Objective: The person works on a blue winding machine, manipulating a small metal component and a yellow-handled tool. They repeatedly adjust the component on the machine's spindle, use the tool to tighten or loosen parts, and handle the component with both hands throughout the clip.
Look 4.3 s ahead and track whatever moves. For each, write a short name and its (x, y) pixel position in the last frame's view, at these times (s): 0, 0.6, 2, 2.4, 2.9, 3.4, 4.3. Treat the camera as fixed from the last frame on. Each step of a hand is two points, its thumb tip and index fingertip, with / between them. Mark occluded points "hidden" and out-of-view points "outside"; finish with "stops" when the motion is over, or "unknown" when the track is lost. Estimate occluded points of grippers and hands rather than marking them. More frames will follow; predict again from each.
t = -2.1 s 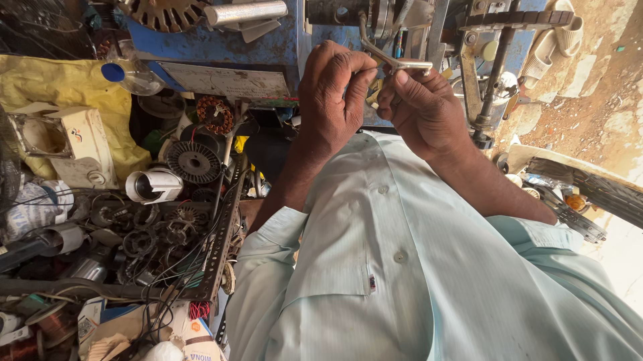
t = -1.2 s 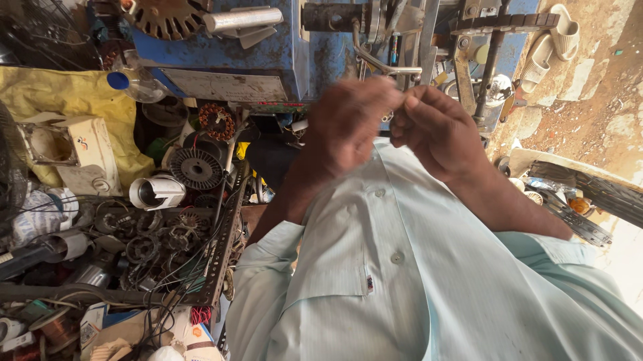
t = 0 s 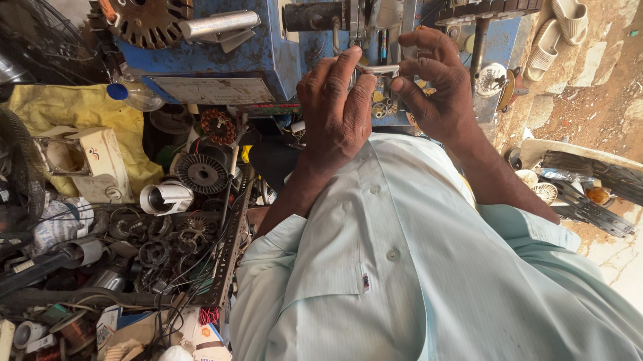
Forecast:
bent metal winding arm: (366, 69) (368, 73) (349, 72) (349, 72) (349, 72) (349, 72) (359, 81)
left hand: (371, 85)/(370, 72) (377, 87)/(374, 74) (362, 102)/(356, 96) (365, 98)/(359, 92) (371, 100)/(368, 89) (368, 110)/(370, 96) (368, 99)/(366, 89)
right hand: (388, 86)/(396, 77) (389, 91)/(391, 64) (384, 94)/(387, 77) (386, 91)/(391, 74) (385, 92)/(390, 72) (386, 104)/(390, 91) (390, 97)/(391, 82)

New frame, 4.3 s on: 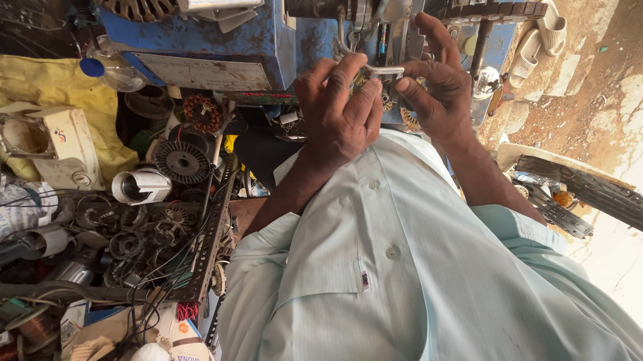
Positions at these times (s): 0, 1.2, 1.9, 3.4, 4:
bent metal winding arm: (370, 69) (364, 70) (361, 70) (371, 64) (333, 63)
left hand: (376, 89)/(375, 78) (381, 97)/(379, 92) (372, 91)/(369, 89) (387, 85)/(385, 75) (392, 96)/(400, 86)
right hand: (396, 88)/(399, 74) (383, 103)/(391, 86) (391, 90)/(391, 74) (421, 68)/(420, 62) (490, 111)/(485, 111)

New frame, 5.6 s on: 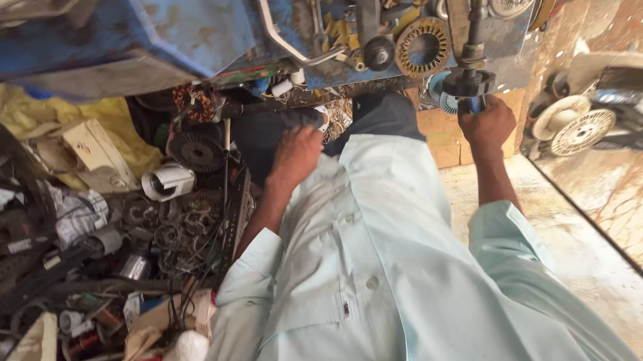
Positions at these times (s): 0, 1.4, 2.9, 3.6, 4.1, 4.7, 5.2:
folded metal guide plate: hidden hidden (282, 129) (241, 102) (280, 51) (260, 51) (279, 48)
left hand: (320, 145)/(317, 142) (335, 17)/outside (280, 162)/(263, 132) (231, 115)/(233, 106) (288, 50)/(272, 33) (253, 40)/(249, 24) (269, 38)/(266, 21)
right hand: (463, 102)/(478, 109) (416, 59)/(433, 49) (290, 121)/(289, 118) outside outside outside outside

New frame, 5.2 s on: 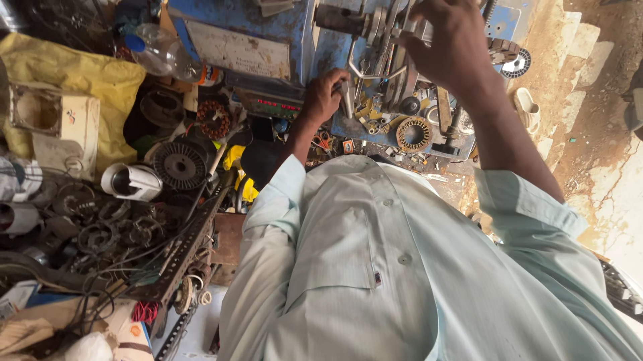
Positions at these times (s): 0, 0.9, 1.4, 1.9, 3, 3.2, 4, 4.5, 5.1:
folded metal guide plate: (347, 96) (392, 18) outside (481, 20) (460, 207) (453, 231) (414, 219) (412, 214) (412, 206)
right hand: (409, 39)/(415, 26) (416, 27)/(412, 23) (414, 26)/(410, 8) (472, 38)/(481, 34) (441, 211)/(452, 208) (435, 226)/(447, 221) (403, 219)/(413, 220) (401, 212)/(408, 215) (400, 203)/(409, 204)

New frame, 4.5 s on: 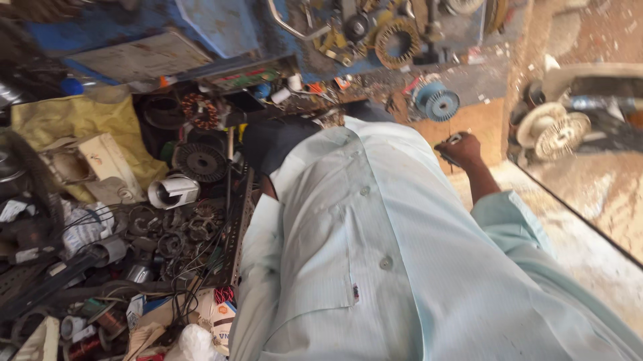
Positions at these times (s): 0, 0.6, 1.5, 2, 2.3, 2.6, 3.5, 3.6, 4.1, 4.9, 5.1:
folded metal guide plate: (450, 143) (447, 134) (411, 121) (299, 100) (281, 126) (292, 130) (346, 66) (355, 50) (375, 49) (358, 50) (353, 53)
yellow-handled utility knife: hidden hidden hidden hidden hidden hidden (296, 86) (335, 97) (342, 108) (330, 99) (329, 108)
left hand: (283, 170)/(282, 162) (291, 154)/(289, 148) (312, 149)/(309, 124) (305, 113)/(299, 101) (288, 134)/(282, 122) (297, 136)/(292, 124) (347, 104)/(354, 90) (355, 118)/(351, 93) (331, 148)/(323, 118) (319, 144)/(321, 107) (327, 124)/(334, 101)
right hand: (436, 146)/(447, 145) (431, 137)/(444, 133) (400, 124)/(401, 113) (417, 170)/(413, 172) (424, 151)/(422, 149) (422, 148)/(418, 140) (388, 73)/(340, 55) (372, 46)/(318, 71) outside/(356, 14) (372, 8)/(354, 22) (363, 10)/(348, 22)

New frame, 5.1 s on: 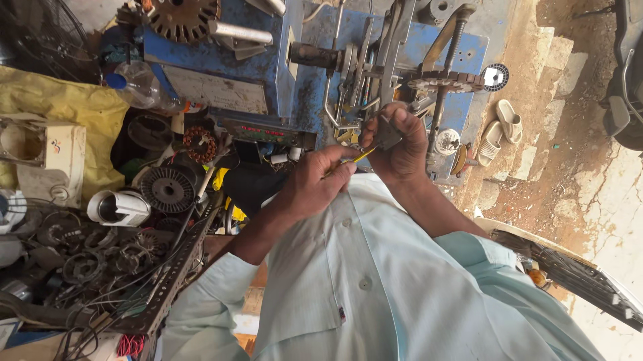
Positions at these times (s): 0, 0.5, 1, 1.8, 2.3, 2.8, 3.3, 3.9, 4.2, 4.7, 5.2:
folded metal guide plate: (387, 131) (392, 136) (388, 138) (400, 132) (386, 136) (396, 128) (389, 135) (389, 119) (379, 121) (403, 96) outside
yellow-handled utility knife: (357, 158) (365, 153) (366, 154) (344, 170) (352, 161) (343, 165) (342, 165) (341, 145) (341, 134) (361, 98) outside
left hand: (353, 168)/(360, 156) (360, 163)/(364, 141) (359, 175)/(358, 152) (348, 178)/(348, 163) (345, 178)/(346, 156) (347, 173)/(346, 155) (341, 178)/(339, 158) (321, 157)/(324, 153) (364, 137)/(361, 118) (381, 96)/(378, 83) outside
right hand: (404, 111)/(390, 114) (415, 113)/(392, 121) (409, 119)/(385, 123) (386, 134)/(380, 130) (406, 111)/(382, 122) (390, 127)/(382, 126) (367, 135)/(370, 131) (374, 126)/(365, 123) (373, 130)/(367, 123) (403, 93)/(399, 104) (367, 48)/(373, 57)

